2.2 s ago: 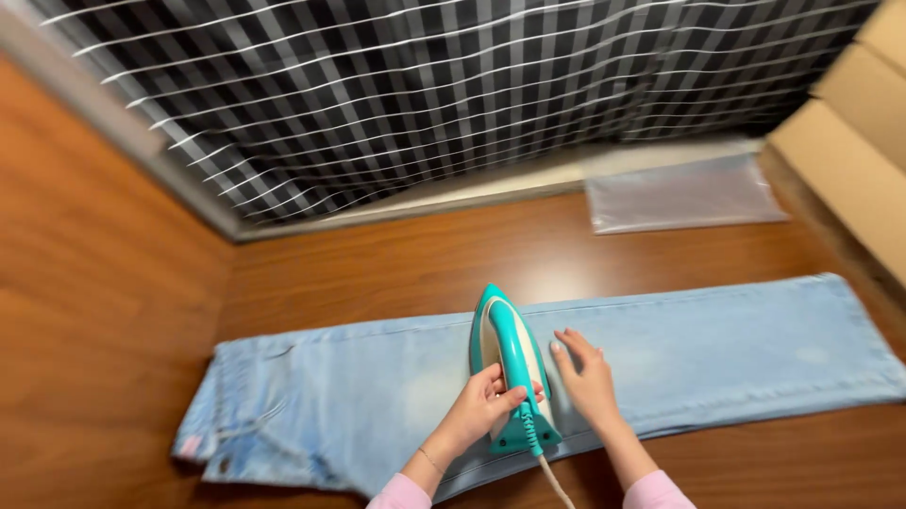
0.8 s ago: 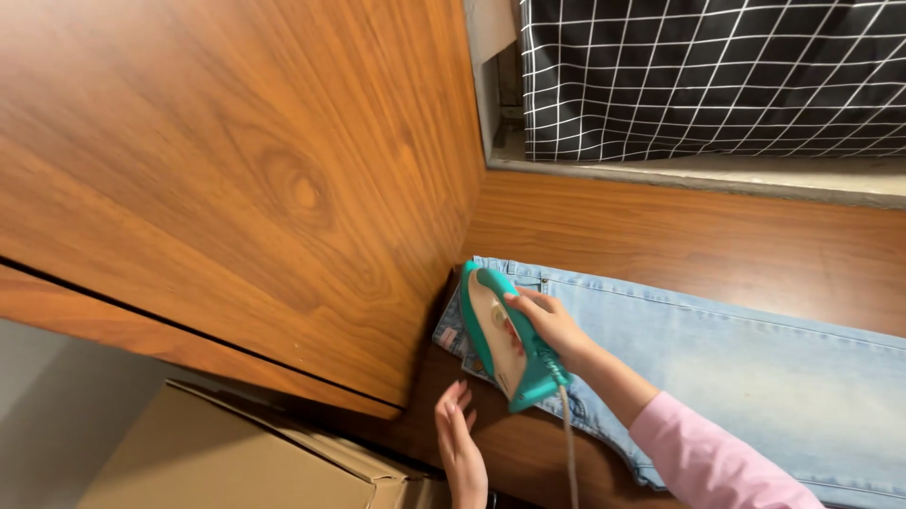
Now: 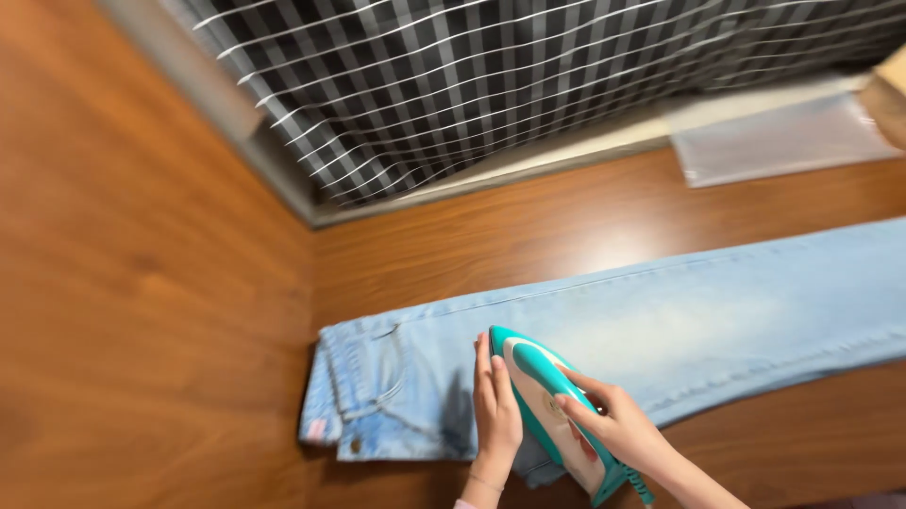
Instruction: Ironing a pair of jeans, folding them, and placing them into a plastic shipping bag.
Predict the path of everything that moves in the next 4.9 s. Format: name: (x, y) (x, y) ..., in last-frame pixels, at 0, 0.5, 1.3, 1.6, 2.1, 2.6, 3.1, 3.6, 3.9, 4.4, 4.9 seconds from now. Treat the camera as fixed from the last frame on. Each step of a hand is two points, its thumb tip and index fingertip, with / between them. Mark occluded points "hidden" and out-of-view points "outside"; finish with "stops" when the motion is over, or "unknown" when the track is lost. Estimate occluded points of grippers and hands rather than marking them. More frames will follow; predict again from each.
teal and white iron: (559, 413) (815, 381) outside outside outside (822, 359) (594, 417) (436, 465) (381, 476) (558, 375) outside
left hand: (498, 362)/(488, 336) (626, 325)/(601, 296) (676, 307)/(658, 286) outside outside (902, 400)/(869, 368) (638, 449)/(614, 419) (456, 478)/(449, 444) (381, 459)/(382, 435) (567, 401)/(564, 378) outside
right hand: (560, 402)/(553, 374) (834, 363)/(833, 341) outside outside outside (838, 299)/(814, 295) (732, 306)/(737, 287) (731, 284)/(738, 269) (729, 282)/(736, 267) (708, 348)/(691, 333) outside

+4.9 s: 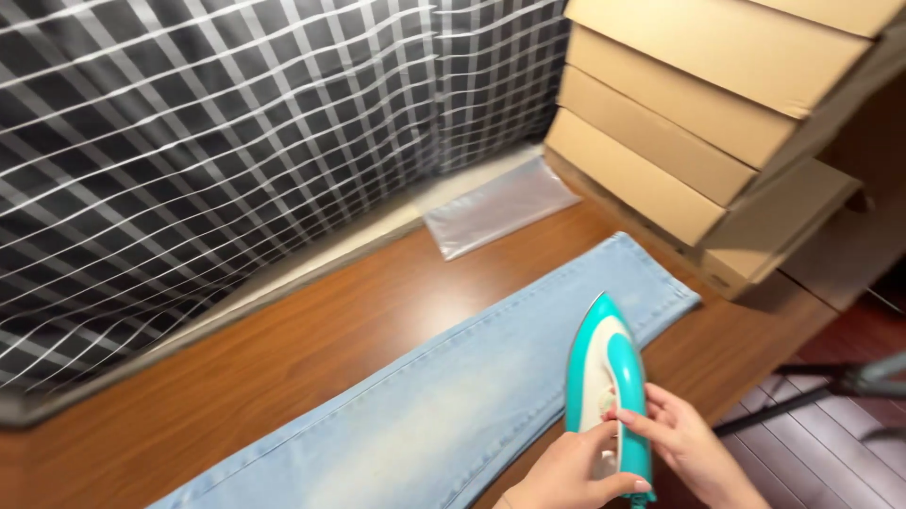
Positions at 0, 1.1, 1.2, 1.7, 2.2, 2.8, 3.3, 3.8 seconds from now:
teal and white iron: (609, 396) (767, 318) (767, 318) hidden hidden hidden hidden hidden
light blue jeans: (432, 413) (432, 413) (432, 413) (432, 413) (401, 435) (401, 435) (415, 432) (389, 436)
left hand: (636, 488)/(627, 438) (490, 425)/(487, 405) (444, 455)/(446, 435) outside outside outside outside outside
right hand: (627, 419)/(613, 393) (758, 376)/(789, 372) (677, 388)/(691, 378) outside outside outside outside/(439, 495) outside

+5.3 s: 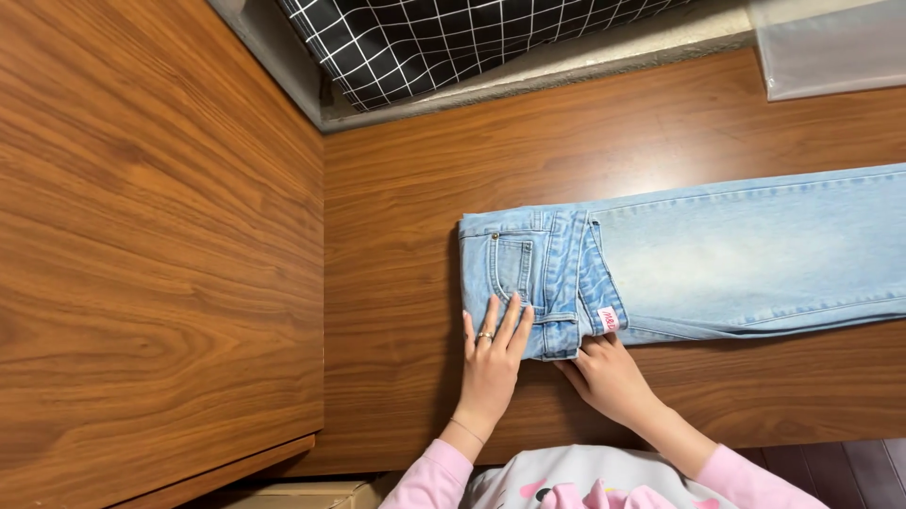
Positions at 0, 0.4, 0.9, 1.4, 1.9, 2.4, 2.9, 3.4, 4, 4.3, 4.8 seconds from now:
light blue jeans: (672, 264) (653, 263) (649, 267) (631, 264) (596, 293) (596, 281) (581, 286) (574, 285) (603, 293) (632, 307) (630, 320)
left hand: (520, 344)/(530, 306) (531, 340)/(517, 285) (520, 276)/(486, 239) (500, 266)/(452, 243) (571, 296)/(541, 271) (525, 304)/(502, 272) (492, 307)/(461, 267) (459, 320)/(408, 304) (607, 305)/(554, 250) (688, 359)/(634, 286) (637, 323)/(624, 268)
right hand: (565, 366)/(564, 351) (531, 313)/(534, 267) (523, 313)/(533, 260) (531, 281)/(537, 238) (556, 276)/(542, 281) (536, 283)/(545, 277) (483, 284)/(482, 240) (510, 310)/(510, 264) (569, 298)/(555, 281) (698, 304)/(658, 301) (675, 348)/(661, 342)

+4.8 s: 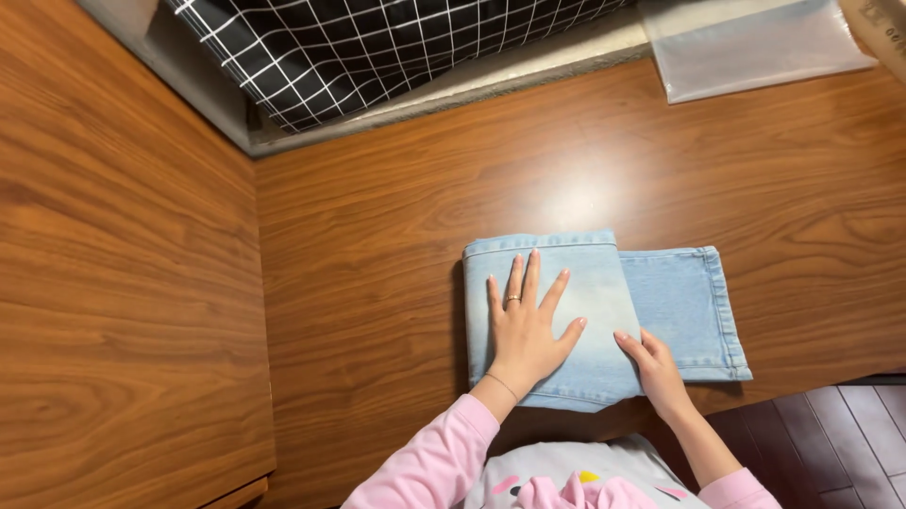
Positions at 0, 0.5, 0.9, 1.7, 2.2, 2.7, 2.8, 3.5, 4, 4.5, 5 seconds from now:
light blue jeans: (580, 318) (586, 323) (576, 326) (559, 309) (538, 303) (548, 307) (544, 313) (338, 359) (363, 328) stops
clear plastic bag: (755, 49) (755, 49) (755, 49) (755, 49) (755, 49) (755, 49) (755, 49) (755, 49) (755, 49) (755, 49) outside
left hand: (583, 321)/(565, 270) (570, 320)/(564, 271) (499, 332)/(457, 318) (525, 295)/(487, 261) (625, 310)/(598, 251) (549, 292)/(541, 252) (547, 295)/(536, 255) (304, 415)/(296, 394) (485, 314)/(488, 299) (660, 142)/(657, 133) (691, 53)/(678, 59)
right hand: (624, 339)/(611, 336) (568, 308)/(578, 272) (621, 341)/(636, 316) (573, 335)/(571, 319) (629, 300)/(596, 296) (568, 303)/(578, 263) (576, 304)/(590, 264) (397, 359)/(398, 295) (632, 250)/(637, 220) (836, 163)/(839, 141) (845, 139)/(858, 109)

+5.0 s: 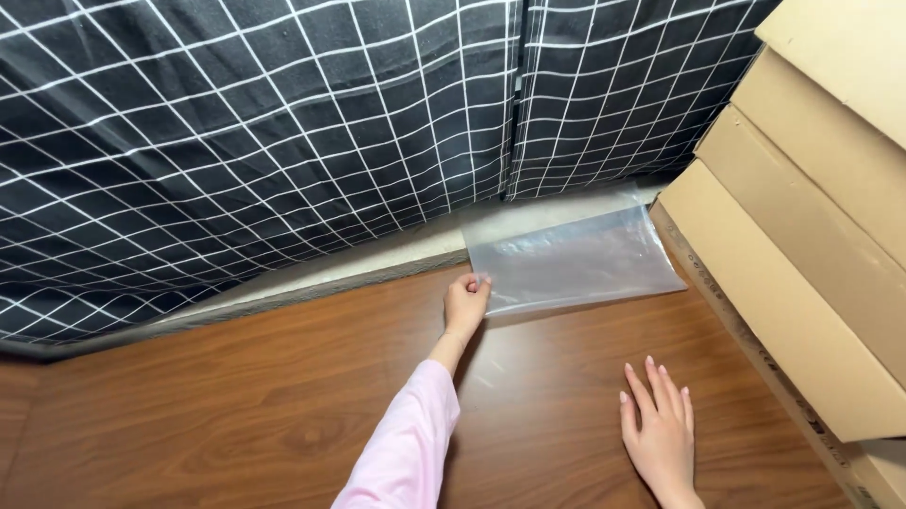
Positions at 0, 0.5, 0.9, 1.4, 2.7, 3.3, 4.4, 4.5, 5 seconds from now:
clear plastic bag: (571, 257) (494, 421) outside outside outside outside outside outside outside
left hand: (485, 284)/(481, 283) (478, 508)/(469, 488) outside outside outside outside outside outside outside
right hand: (622, 400)/(630, 368) (436, 488)/(453, 426) outside outside outside outside outside outside outside

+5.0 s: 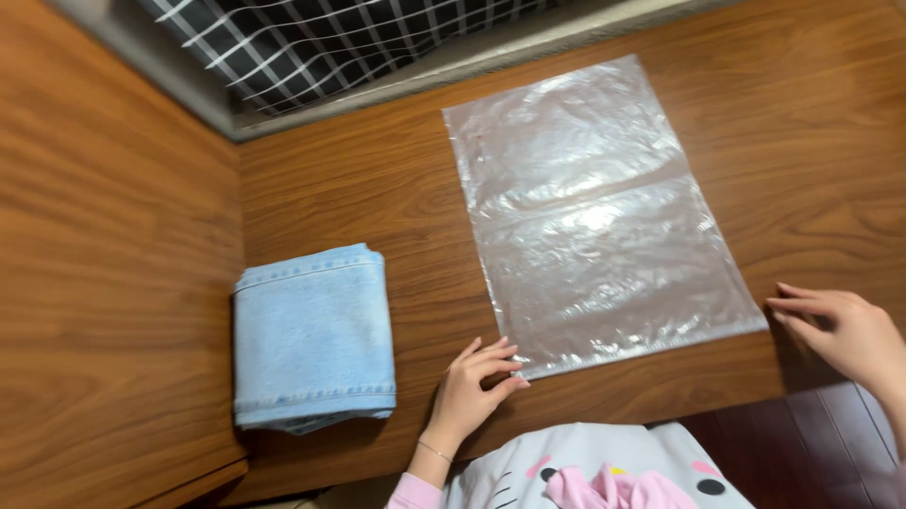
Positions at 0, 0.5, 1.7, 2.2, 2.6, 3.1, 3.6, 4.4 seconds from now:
light blue jeans: (314, 336) (311, 336) (736, 337) (792, 372) (771, 382) (773, 320) (749, 307) (592, 150)
clear plastic bag: (595, 215) (574, 213) (574, 213) (591, 191) (633, 171) (633, 178) (635, 182) (602, 173)
left hand: (522, 379)/(518, 364) (258, 321)/(238, 334) (644, 277)/(625, 270) (609, 337)/(604, 330) (695, 263)/(687, 263) (700, 297)/(698, 291) (629, 330)/(647, 307) (660, 333)/(628, 321)
right hand: (786, 318)/(777, 299) (467, 298)/(463, 270) (677, 270)/(632, 283) (762, 343)/(720, 338) (841, 361)/(794, 346) (860, 342)/(822, 325) (793, 362)/(779, 353) (616, 196)/(600, 189)

